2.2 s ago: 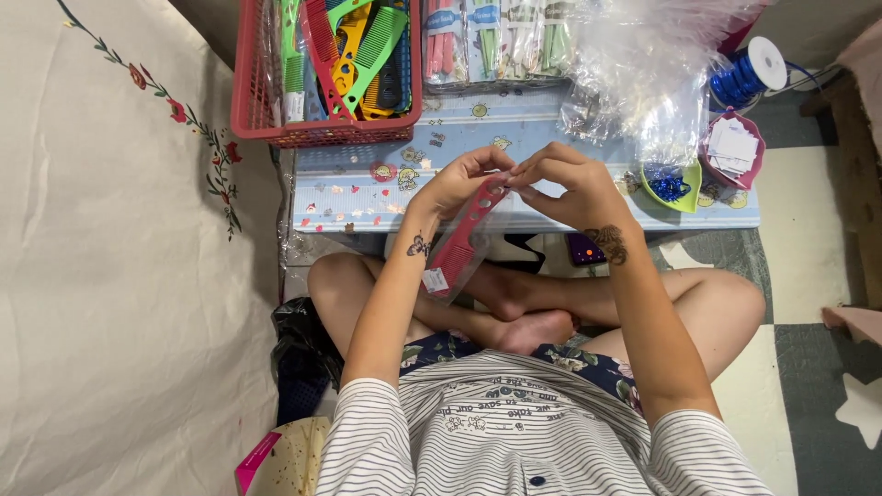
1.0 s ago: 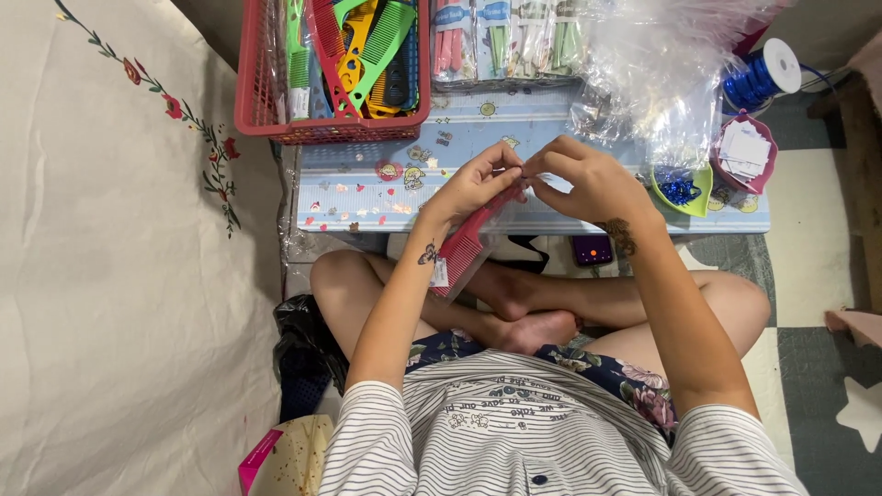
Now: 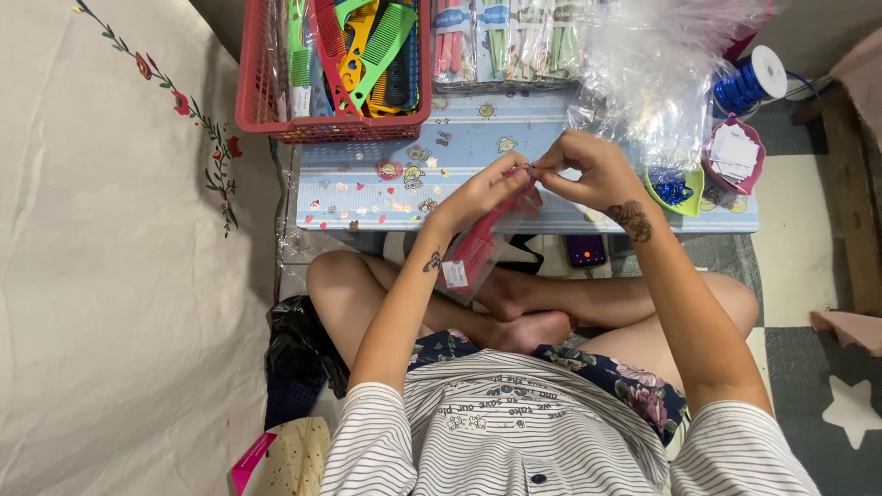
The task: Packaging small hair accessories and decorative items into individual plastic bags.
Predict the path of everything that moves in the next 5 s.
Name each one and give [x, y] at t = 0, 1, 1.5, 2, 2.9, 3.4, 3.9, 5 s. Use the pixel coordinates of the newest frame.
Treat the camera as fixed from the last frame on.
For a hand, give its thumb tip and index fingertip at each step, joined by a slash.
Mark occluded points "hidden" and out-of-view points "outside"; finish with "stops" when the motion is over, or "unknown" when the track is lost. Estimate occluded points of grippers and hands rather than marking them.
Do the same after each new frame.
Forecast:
red comb in clear bag: [478, 244] [469, 267] [481, 271] [423, 262] [525, 260] [534, 251] [514, 280] [521, 267]
left hand: [526, 174]/[536, 177] [537, 209]/[541, 218] [547, 225]/[551, 231] [546, 230]/[548, 228] [533, 227]/[538, 211] [537, 228]/[546, 222] [526, 229]/[550, 230] [528, 239]/[537, 233]
right hand: [542, 172]/[545, 165] [563, 201]/[558, 195] [570, 220]/[579, 221] [561, 220]/[568, 220] [556, 217]/[553, 217] [555, 218]/[565, 227] [554, 218]/[559, 220] [551, 236]/[555, 235]

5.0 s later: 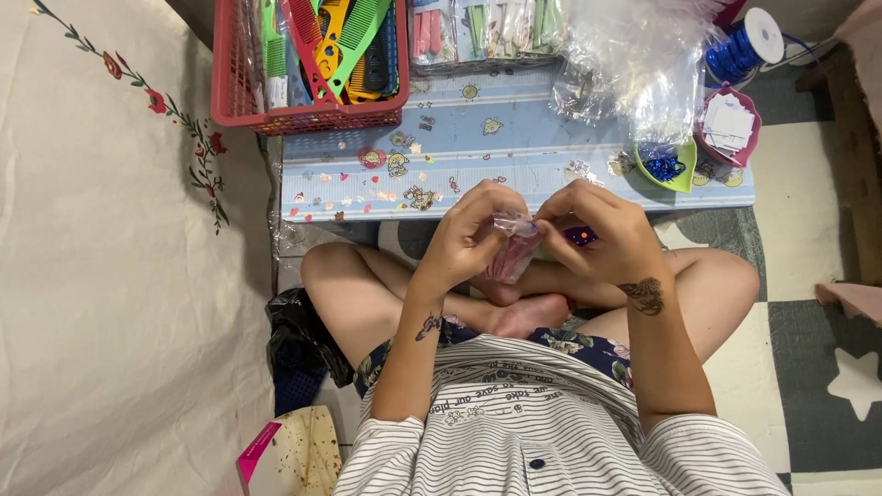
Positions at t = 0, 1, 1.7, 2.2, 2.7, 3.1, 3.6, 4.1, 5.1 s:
red comb in clear bag: [513, 252] [523, 279] [542, 253] [568, 229] [544, 200] [501, 217] [514, 181] [441, 119] [415, 195]
left hand: [520, 224]/[528, 217] [521, 268]/[530, 259] [532, 259]/[529, 250] [545, 225]/[559, 196] [556, 139]/[544, 154] [562, 168]/[582, 145] [570, 149]/[580, 125] [582, 115]/[578, 124] [547, 178]/[551, 176]
right hand: [543, 219]/[546, 218] [543, 275]/[540, 247] [551, 248]/[544, 242] [586, 210]/[575, 210] [596, 129]/[590, 129] [615, 152]/[578, 117] [635, 130]/[600, 112] [593, 129]/[595, 127] [576, 187]/[577, 174]

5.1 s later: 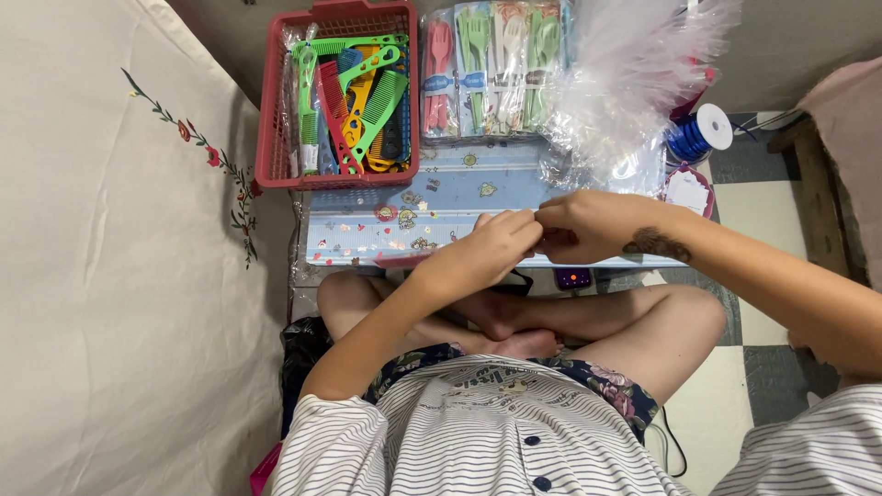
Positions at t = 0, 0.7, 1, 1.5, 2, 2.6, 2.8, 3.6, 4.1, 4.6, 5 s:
red comb in clear bag: [420, 259] [446, 181] [373, 158] [297, 95] [292, 112] stops
clear plastic bag: hidden hidden hidden hidden hidden hidden [640, 14] [476, 311] [450, 303] [409, 308] [408, 303]
left hand: [528, 247]/[531, 245] [434, 222]/[429, 199] [384, 213]/[371, 176] [315, 124]/[302, 87] [387, 190]/[378, 151] [526, 327]/[533, 301] [493, 323]/[499, 300] [457, 265]/[463, 236] [418, 282]/[424, 276] [389, 292]/[393, 288] [388, 291]/[393, 289]
right hand: [552, 253]/[554, 242] [486, 109]/[481, 147] [485, 176]/[469, 183] [489, 219]/[482, 219] [543, 228]/[537, 217] [588, 96]/[581, 72] [620, 22]/[621, 17] [484, 270]/[485, 271] [444, 245]/[423, 231] [404, 171]/[387, 138] [387, 142]/[372, 126]

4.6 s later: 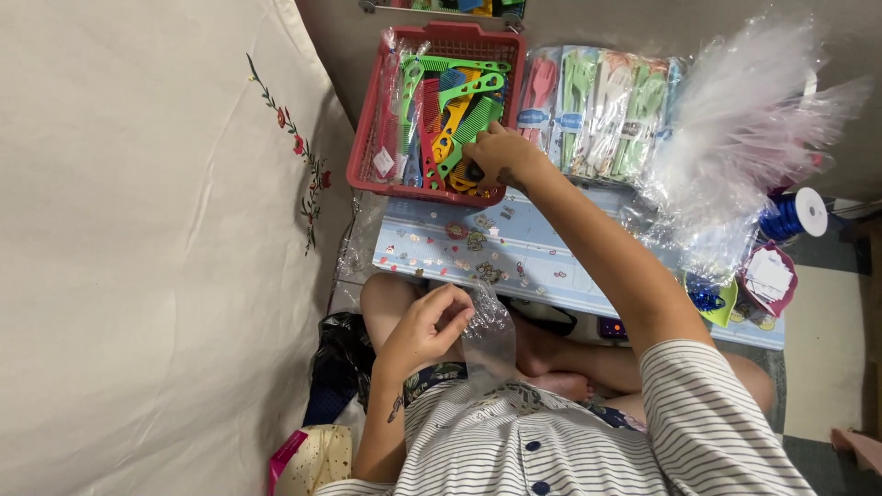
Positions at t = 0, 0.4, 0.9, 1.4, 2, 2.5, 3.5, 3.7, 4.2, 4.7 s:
clear plastic bag: [488, 335] [487, 330] [481, 317] [484, 317] [498, 319] [495, 317] [505, 321] [515, 283] [559, 304] [594, 288]
blue comb: [495, 153] [495, 153] [495, 153] [495, 153] [495, 153] [475, 137] [559, 113] [580, 195] [606, 232] [787, 199]
left hand: [471, 314]/[474, 311] [470, 313]/[474, 312] [468, 318]/[473, 315] [468, 317]/[473, 316] [485, 320]/[487, 321] [481, 318]/[483, 319] [489, 314]/[490, 308] [507, 266]/[507, 259] [530, 219]/[544, 236] [605, 281]/[607, 263]
right hand: [479, 190]/[470, 155] [470, 159]/[460, 141] [477, 151]/[456, 124] [476, 137]/[455, 121] [494, 152]/[500, 133] [472, 157]/[471, 155] [577, 108]/[573, 94] [595, 174]/[584, 152] [754, 228]/[738, 177] [841, 199]/[822, 181]

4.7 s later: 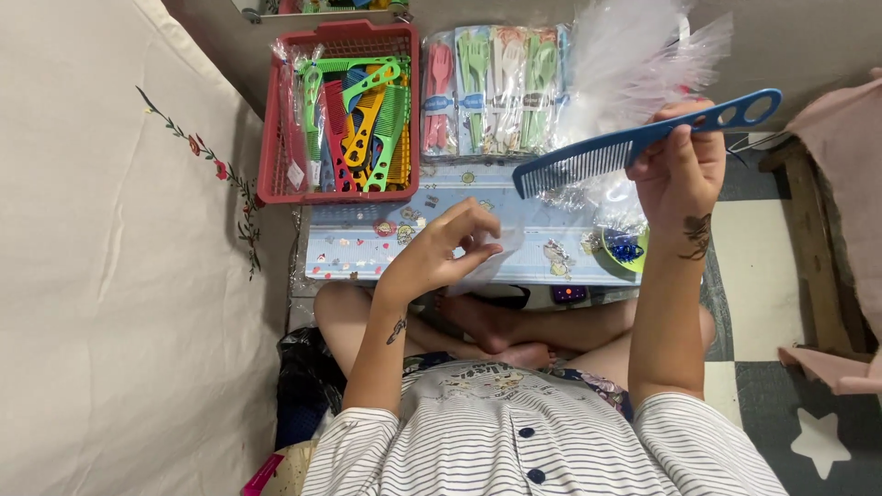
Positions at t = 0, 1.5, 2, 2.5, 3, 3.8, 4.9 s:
clear plastic bag: [489, 262] [486, 272] [494, 284] [523, 272] [517, 298] stops
blue comb: [641, 141] [623, 170] [533, 222] [518, 278] [514, 300] [511, 300] [517, 294]
small white paper label: hidden hidden hidden hidden hidden [683, 207] [585, 250]
left hand: [500, 253]/[494, 235] [515, 248]/[513, 205] [526, 242]/[520, 234] [531, 220]/[533, 235] [541, 279]/[545, 268] [535, 285]/[549, 266] [551, 290]/[550, 273]
right hand: [686, 130]/[668, 116] [642, 163]/[622, 159] [550, 216]/[538, 205] [558, 254]/[550, 210] [686, 222]/[686, 210] [697, 218]/[698, 207] [614, 240]/[609, 244]

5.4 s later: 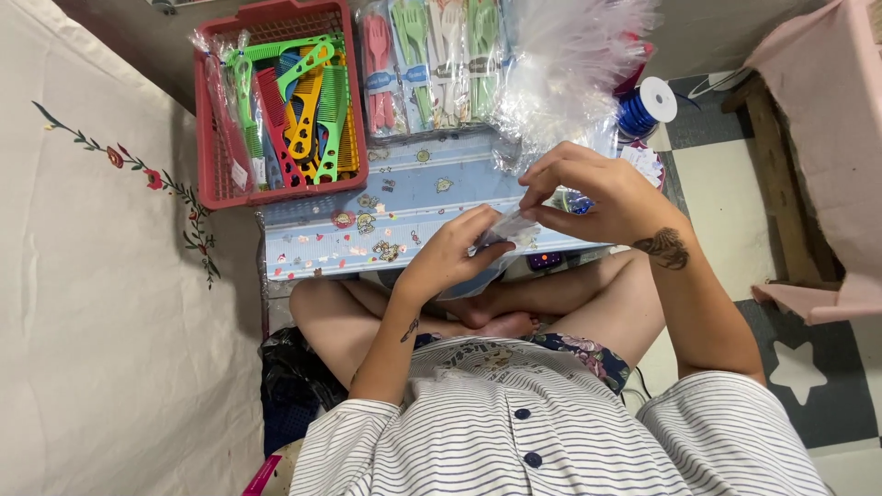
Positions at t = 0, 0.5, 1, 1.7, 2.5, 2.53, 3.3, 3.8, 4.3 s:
clear plastic bag: [482, 262] [477, 265] [477, 265] [485, 245] [463, 236] [463, 236] [475, 276] [457, 272] [448, 291]
blue comb: [473, 273] [469, 276] [472, 273] [486, 253] [453, 246] [454, 246] [475, 278] [451, 279] [446, 296]
small white paper label: [515, 223] [507, 218] [499, 224] [471, 288] hidden hidden [475, 310] hidden hidden
left hand: [511, 246]/[507, 233] [509, 241]/[508, 228] [505, 240]/[505, 215] [478, 223]/[476, 222] [465, 229]/[459, 236] [465, 228]/[460, 236] [475, 244]/[467, 239] [477, 235]/[465, 245] [486, 257]/[467, 253]
right hand: [530, 206]/[538, 201] [524, 201]/[529, 200] [527, 205]/[526, 206] [524, 210]/[524, 198] [482, 224]/[487, 218] [481, 225]/[487, 219] [488, 225]/[490, 222] [486, 231]/[491, 225] [487, 279]/[475, 249]

